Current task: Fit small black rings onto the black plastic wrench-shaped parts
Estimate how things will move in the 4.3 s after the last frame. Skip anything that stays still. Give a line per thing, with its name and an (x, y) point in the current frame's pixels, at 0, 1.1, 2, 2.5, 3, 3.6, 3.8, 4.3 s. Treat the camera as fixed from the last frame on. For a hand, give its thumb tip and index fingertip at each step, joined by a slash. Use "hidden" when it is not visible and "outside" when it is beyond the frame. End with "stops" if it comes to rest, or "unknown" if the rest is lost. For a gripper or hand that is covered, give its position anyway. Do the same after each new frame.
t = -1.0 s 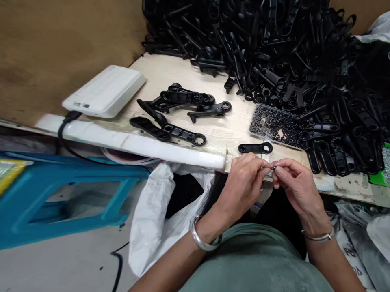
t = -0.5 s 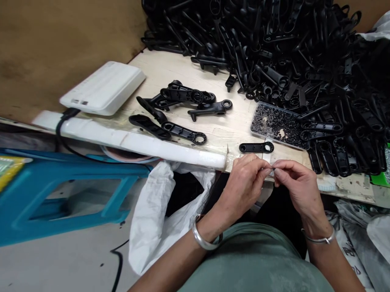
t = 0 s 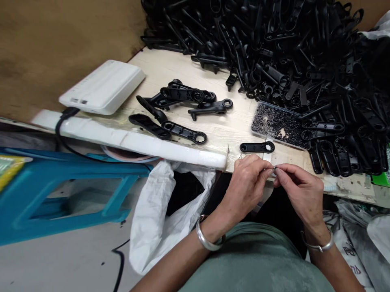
black plastic wrench-shaped part: (257, 148) (262, 151) (269, 166) (268, 165) (268, 166) (271, 166) stops
small black ring: (274, 169) (282, 165) (277, 166) (278, 165) hidden hidden hidden hidden
left hand: (269, 169)/(272, 174) (255, 155)/(260, 155) (264, 170)/(268, 170) (262, 174)/(275, 172) (261, 175)/(275, 171) stops
right hand: (277, 170)/(274, 171) (284, 167)/(281, 169) (281, 168)/(278, 173) (281, 166)/(279, 173) (280, 167)/(280, 174) (290, 167)/(290, 167) (288, 173)/(288, 160) (288, 172)/(285, 159)

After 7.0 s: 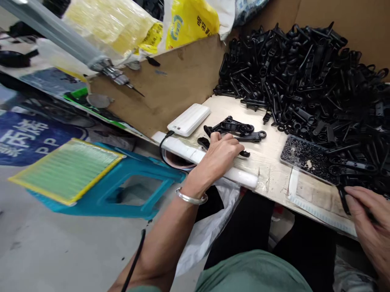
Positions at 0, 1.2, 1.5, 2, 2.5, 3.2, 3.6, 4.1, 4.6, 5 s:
black plastic wrench-shaped part: (235, 152) (289, 187) (289, 188) (290, 187) (289, 185) (286, 185) (286, 178) stops
left hand: (239, 150)/(240, 158) (291, 191)/(291, 184) (290, 191)/(293, 184) (289, 190)/(291, 183) (288, 188)/(292, 182) (283, 190)/(284, 189) (282, 181)/(279, 186) (297, 155)/(297, 165) (288, 147)/(290, 155) (288, 145)/(288, 153)

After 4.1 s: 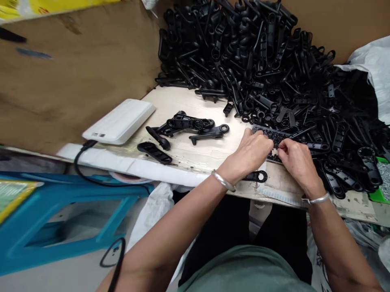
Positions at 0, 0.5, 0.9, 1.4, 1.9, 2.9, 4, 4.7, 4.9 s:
small black ring: hidden hidden hidden (277, 158) (286, 162) (284, 164) (285, 182) stops
left hand: (260, 146)/(262, 157) (252, 138)/(255, 146) (252, 137)/(254, 145) (259, 145)/(262, 144) unknown
right hand: (282, 150)/(278, 152) (288, 159)/(286, 161) (287, 164)/(284, 165) (276, 159)/(279, 157) (286, 158)/(286, 155) (285, 167)/(286, 161) (286, 185)/(288, 179) (283, 187)/(283, 179) (284, 186)/(283, 179)

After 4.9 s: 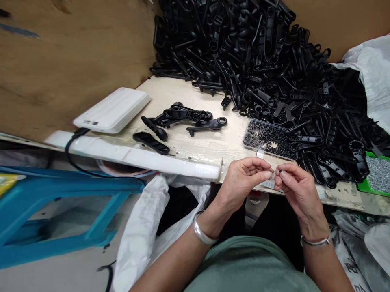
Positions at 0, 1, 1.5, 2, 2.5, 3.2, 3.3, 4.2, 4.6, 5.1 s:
black plastic wrench-shaped part: (247, 165) (247, 165) (247, 165) (247, 165) (247, 165) (247, 165) (247, 165) (249, 166) (256, 176) (256, 178)
small black ring: (279, 172) (273, 175) (273, 179) (273, 179) (271, 179) (270, 176) (269, 176) (274, 176) (271, 177) (265, 176)
left hand: (276, 175)/(270, 168) (277, 180)/(271, 173) (276, 182)/(271, 176) (275, 180)/(268, 175) (273, 181)/(268, 177) (272, 179)/(266, 176) (270, 179)/(267, 176) (244, 169)/(252, 167) (252, 180)/(261, 173) (255, 179)/(261, 171)
right hand: (280, 173)/(279, 168) (273, 181)/(278, 176) (273, 181)/(273, 177) (271, 183)/(276, 179) (271, 182)/(271, 177) (269, 179)/(270, 177) (270, 179)/(268, 178) (275, 177)/(273, 178) (275, 179)/(272, 182) (271, 178)/(267, 182)

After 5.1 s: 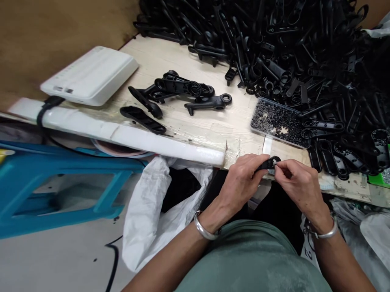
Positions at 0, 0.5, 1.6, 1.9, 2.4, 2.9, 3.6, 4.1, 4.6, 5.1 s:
black plastic wrench-shaped part: (265, 165) (264, 165) (263, 164) (265, 162) (263, 163) (266, 163) (265, 164) (267, 165) (267, 164) (264, 152)
left hand: (264, 167)/(271, 159) (263, 167)/(271, 159) (263, 167)/(271, 161) (264, 166)/(271, 166) (264, 170)/(272, 171) (262, 170)/(270, 172) (261, 167)/(267, 172) (262, 166)/(270, 170) (267, 168)/(272, 164) (262, 152)/(267, 139)
right hand: (281, 167)/(276, 171) (274, 168)/(272, 175) (275, 163)/(278, 175) (274, 163)/(277, 176) (274, 162)/(275, 174) (282, 171)/(273, 174) (280, 168)/(275, 173) (279, 167)/(273, 170) (279, 163)/(276, 171) (293, 164)/(288, 167)

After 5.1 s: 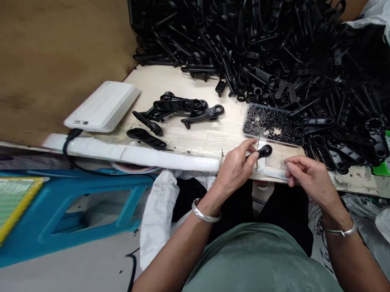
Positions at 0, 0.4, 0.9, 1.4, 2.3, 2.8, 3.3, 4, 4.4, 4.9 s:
black plastic wrench-shaped part: (257, 154) (252, 151) (228, 152) (228, 151) (252, 158) stops
small black ring: hidden hidden hidden hidden hidden hidden hidden (269, 118) (265, 120) (279, 133)
left hand: (255, 155)/(259, 141) (246, 158)/(257, 150) (226, 165)/(237, 159) (226, 160)/(233, 160) (264, 118)/(265, 126) (272, 121)/(272, 128) (260, 119)/(270, 119) (266, 121)/(270, 114) (264, 116)/(263, 111) (281, 133)/(275, 124)
right hand: (287, 163)/(283, 166) (286, 164)/(283, 166) (271, 155)/(266, 156) (257, 156)/(252, 159) (286, 160)/(286, 157) unknown

